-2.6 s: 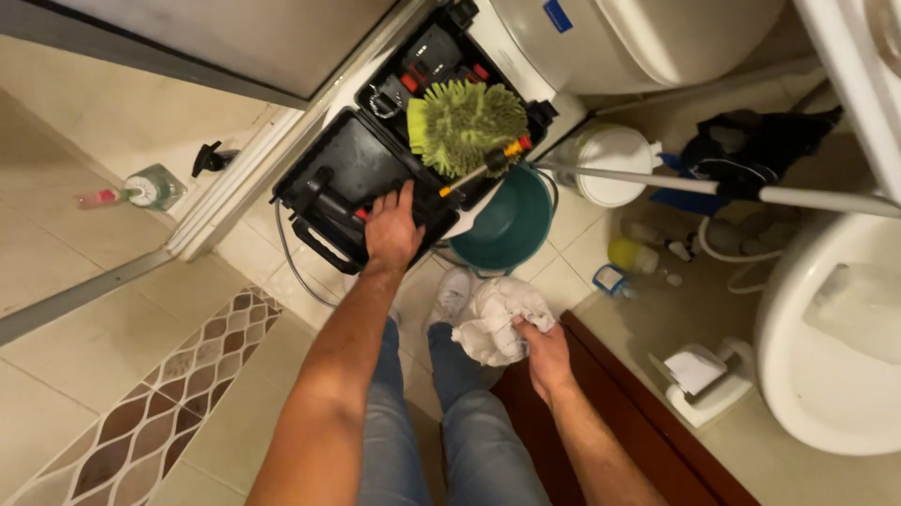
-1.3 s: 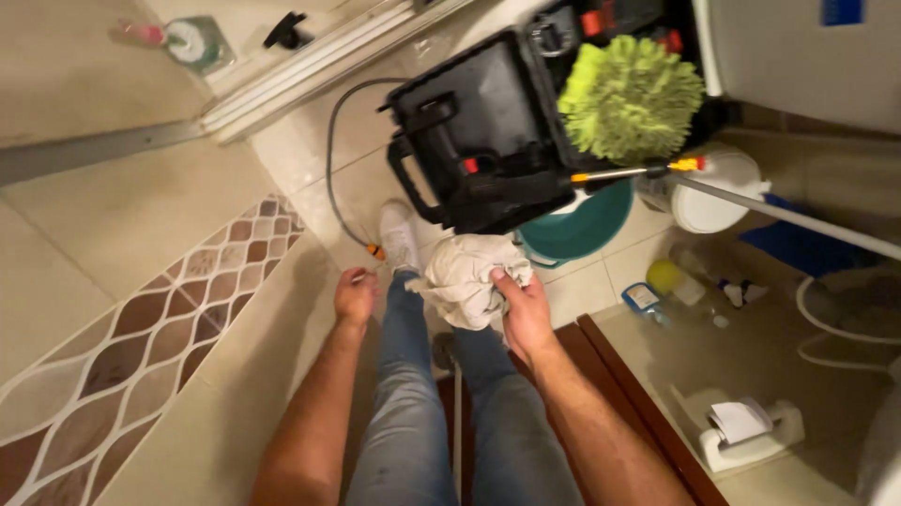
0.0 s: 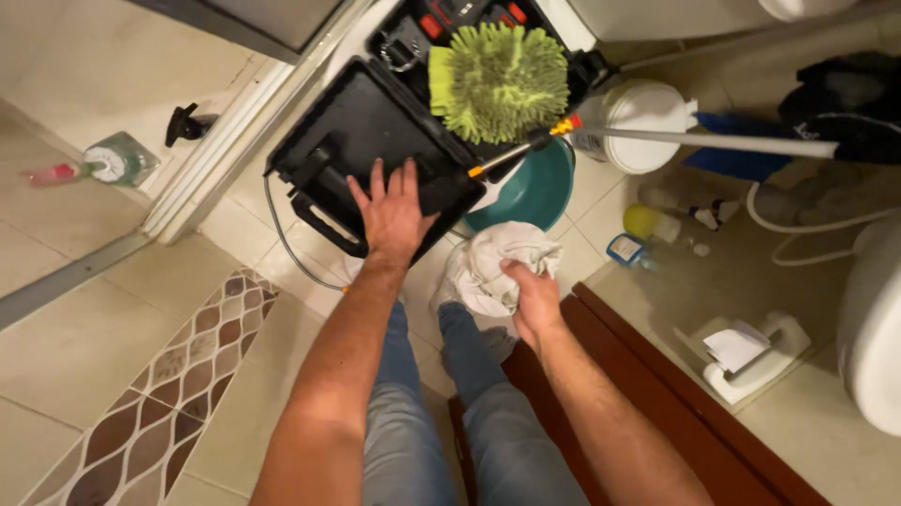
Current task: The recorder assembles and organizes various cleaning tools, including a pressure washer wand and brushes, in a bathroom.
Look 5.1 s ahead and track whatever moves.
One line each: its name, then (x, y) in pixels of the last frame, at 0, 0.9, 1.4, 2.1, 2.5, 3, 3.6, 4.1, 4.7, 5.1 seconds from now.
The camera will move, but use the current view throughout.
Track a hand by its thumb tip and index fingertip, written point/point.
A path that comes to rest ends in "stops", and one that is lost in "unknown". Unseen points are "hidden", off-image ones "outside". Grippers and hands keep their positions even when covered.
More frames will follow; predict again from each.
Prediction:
white cloth rag: (500, 267) (552, 271) (553, 194) (517, 117) stops
black pressure washer gun with wand: (429, 194) (471, 131) (465, 131) (474, 144) stops
teal plastic basin: (528, 190) (528, 190) (528, 190) (528, 190) (528, 190) (528, 190) (524, 195) (563, 270) (555, 282) (557, 275)
left hand: (433, 217)/(410, 162) (459, 109)/(479, 92) (455, 166)/(475, 105) (355, 268)/(355, 261) (364, 312)/(366, 307) (428, 314)/(431, 310) (457, 291)/(460, 286) (459, 285)/(462, 283) (451, 288)/(453, 287) (438, 289)/(439, 288)
right hand: (507, 264)/(511, 248) (553, 272)/(548, 247) (580, 194)/(555, 180) (478, 264)/(472, 261) (455, 303)/(452, 301) (513, 267)/(512, 268) (522, 239)/(518, 245) (539, 323)/(528, 323) (535, 317)/(525, 318) (483, 272)/(484, 266)

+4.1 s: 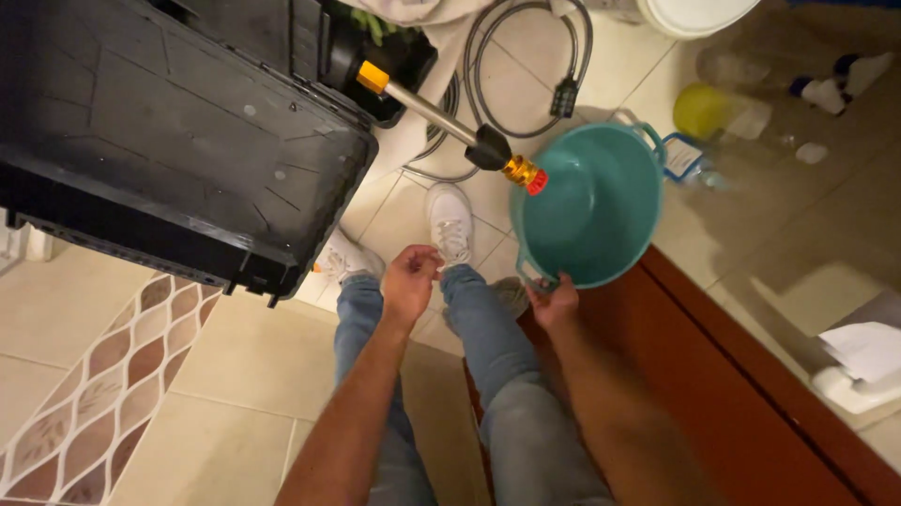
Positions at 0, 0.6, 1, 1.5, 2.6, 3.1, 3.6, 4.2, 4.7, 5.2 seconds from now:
teal plastic basin: (591, 204) (579, 223) (581, 215) stops
coiled gray hose: (472, 98) (472, 98) (472, 98) hidden (373, 292) (305, 288) (342, 273) (386, 254) (101, 321) outside
black hose filter: (565, 97) (565, 97) (565, 97) (565, 97) (565, 97) (565, 97) (506, 166) (391, 304) outside outside
left hand: (431, 257)/(436, 252) (421, 263)/(424, 259) (405, 265)/(409, 260) (328, 254)/(327, 248) (359, 352)/(358, 297) (302, 317)/(310, 296) (331, 249)/(326, 235) (400, 274)/(408, 271) (38, 432)/(19, 448) outside
right hand: (563, 272)/(549, 272) (557, 266)/(545, 267) (475, 222)/(477, 211) (362, 208)/(368, 195) (368, 367)/(351, 328) (478, 204)/(486, 203) (467, 163)/(473, 152) (401, 310)/(409, 278) (125, 479)/(97, 421) outside

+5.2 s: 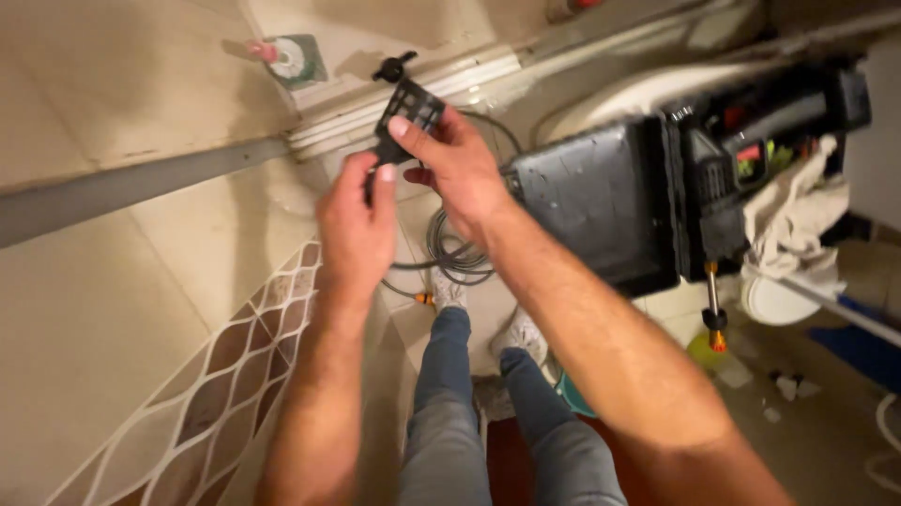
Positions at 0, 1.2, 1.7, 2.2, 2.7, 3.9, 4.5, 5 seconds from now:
coiled gray hose: (458, 246) (426, 218) (420, 210) (432, 213) (479, 229) (462, 242) (450, 227) (453, 241)
black hose filter: (408, 115) hidden hidden outside (513, 259) (571, 264) hidden hidden
left hand: (387, 170)/(380, 162) outside outside (308, 19)/(292, 3) (378, 182)/(371, 164) (404, 273)/(397, 263) (394, 239)/(389, 234) (379, 239)/(373, 234)

